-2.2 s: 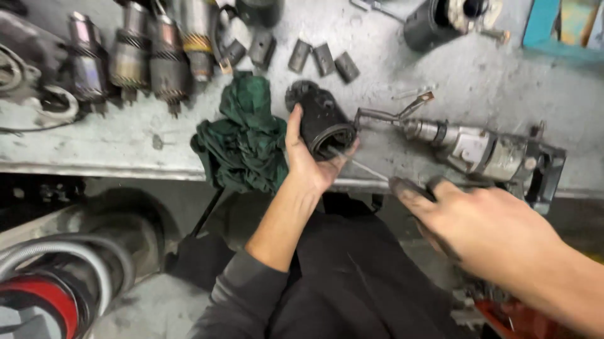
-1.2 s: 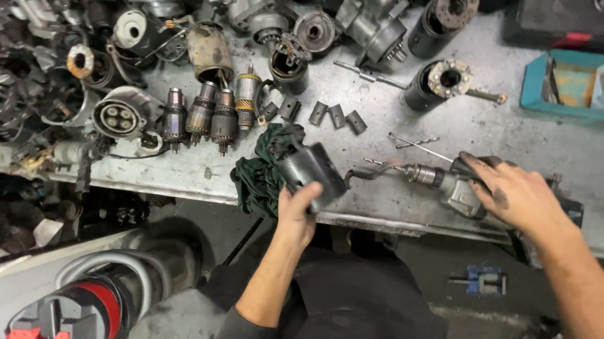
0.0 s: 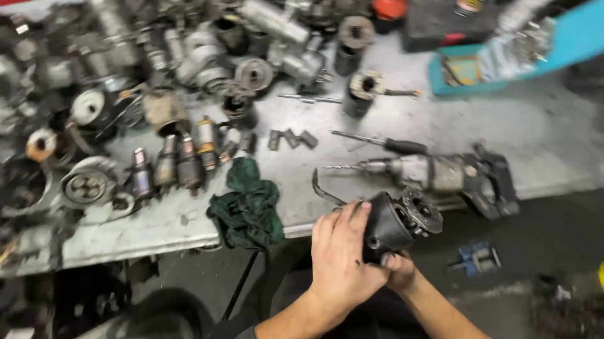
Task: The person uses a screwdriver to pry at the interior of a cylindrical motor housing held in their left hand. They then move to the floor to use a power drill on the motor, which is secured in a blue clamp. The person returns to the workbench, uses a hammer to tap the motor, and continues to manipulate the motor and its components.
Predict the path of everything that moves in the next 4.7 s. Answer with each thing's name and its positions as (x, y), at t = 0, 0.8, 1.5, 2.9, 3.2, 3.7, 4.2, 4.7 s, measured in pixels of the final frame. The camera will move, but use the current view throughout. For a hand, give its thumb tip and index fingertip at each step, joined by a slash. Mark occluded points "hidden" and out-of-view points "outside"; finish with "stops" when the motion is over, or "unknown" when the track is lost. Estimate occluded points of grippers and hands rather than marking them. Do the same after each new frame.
black cylindrical motor housing: (394, 222) outside outside (506, 271) (506, 273) (504, 277) stops
blue clamp vise with crank handle: (478, 260) (478, 260) (478, 260) (478, 260) (478, 260) (473, 272) (466, 274) (471, 275)
left hand: (384, 257)/(363, 203) outside outside (495, 274)/(513, 266) (495, 272)/(511, 268) (490, 275)/(510, 275) stops
right hand: (383, 266)/(361, 224) outside outside/(556, 326) (508, 277)/(507, 280) (484, 293)/(483, 293) (447, 275)/(444, 278) (440, 275)/(432, 278) (448, 282)/(440, 282)

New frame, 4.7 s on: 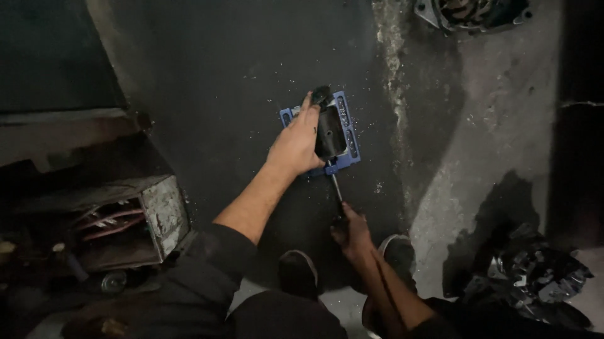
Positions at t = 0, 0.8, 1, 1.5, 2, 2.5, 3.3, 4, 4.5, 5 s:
black cylindrical motor housing: (329, 129) (331, 130) (329, 130) (328, 131) (326, 132) (331, 129) (326, 130) (294, 111) stops
blue clamp vise with crank handle: (329, 143) (329, 146) (328, 146) (329, 146) (328, 146) (331, 144) (328, 144) (312, 139) (291, 127) (291, 127)
left hand: (322, 159)/(317, 103) (329, 160)/(317, 108) (323, 160)/(316, 108) (324, 164)/(315, 109) (321, 167)/(312, 111) (322, 160)/(313, 109) (315, 160)/(310, 109) (297, 161)/(293, 113) outside unknown
right hand: (342, 206)/(343, 206) (349, 228)/(356, 217) (336, 222)/(342, 215) (330, 217)/(339, 215) (340, 224)/(346, 214) (347, 211)/(353, 214) (350, 207)/(349, 206) (314, 219)/(323, 213) outside outside

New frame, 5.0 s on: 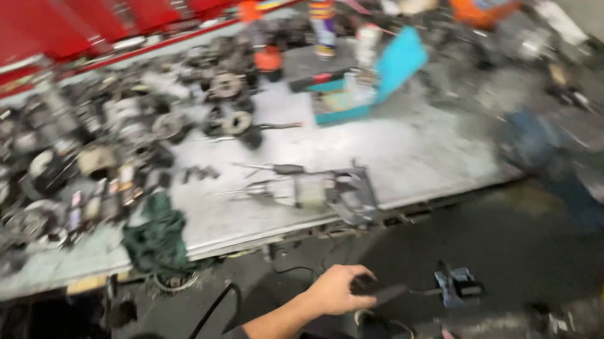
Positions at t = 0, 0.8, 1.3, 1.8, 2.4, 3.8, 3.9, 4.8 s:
grey corded power drill: (310, 191) (312, 193) (349, 257) (474, 333) outside (512, 319) (510, 318) (523, 311)
left hand: (372, 307)/(373, 284) (291, 196)/(303, 202) (309, 228)/(336, 225) (484, 254)/(513, 282) (562, 301)/(576, 331) (501, 312)/(491, 319) (500, 311)/(490, 318) (533, 338)/(507, 311)
right hand: (443, 322)/(439, 313) (358, 204)/(369, 199) unknown

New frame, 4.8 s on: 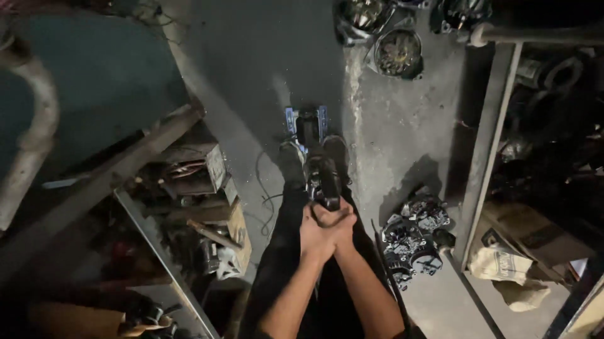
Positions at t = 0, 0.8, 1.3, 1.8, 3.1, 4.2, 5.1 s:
grey corded power drill: (322, 179) (330, 172) (328, 172) (329, 172) (332, 170) (332, 166) (329, 166)
left hand: (351, 221)/(318, 207) (350, 204)/(332, 190) (356, 204)/(341, 192) (355, 201)/(344, 191) (357, 195)/(350, 183) (355, 190)/(350, 181) (352, 190)/(348, 179)
right hand: (318, 213)/(322, 213) (334, 198)/(333, 196) (332, 202)/(338, 195) (331, 202)/(336, 198) (339, 196)/(340, 191) (339, 192)/(340, 189) (336, 192)/(338, 189)

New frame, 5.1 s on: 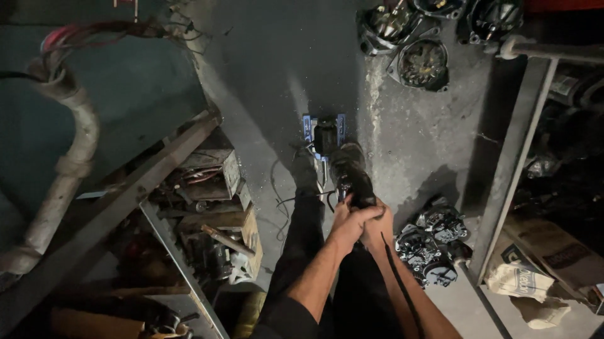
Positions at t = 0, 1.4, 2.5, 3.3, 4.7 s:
grey corded power drill: (352, 181) (351, 186) (349, 187) (348, 187) (396, 258)
left hand: (378, 208)/(372, 195) (372, 217)/(369, 205) (371, 216)/(368, 206) (368, 214)/(365, 203) (372, 288)/(374, 282)
right hand: (359, 206)/(360, 203) (353, 214)/(355, 208) (354, 213)/(353, 206) (355, 210)/(352, 203) (416, 338)/(430, 295)

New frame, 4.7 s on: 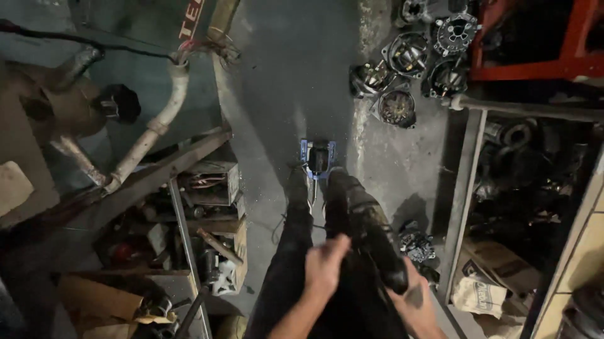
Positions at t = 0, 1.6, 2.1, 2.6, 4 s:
grey corded power drill: (368, 226) outside outside outside outside
left hand: (350, 244)/(352, 247) (345, 300)/(379, 284) outside outside outside

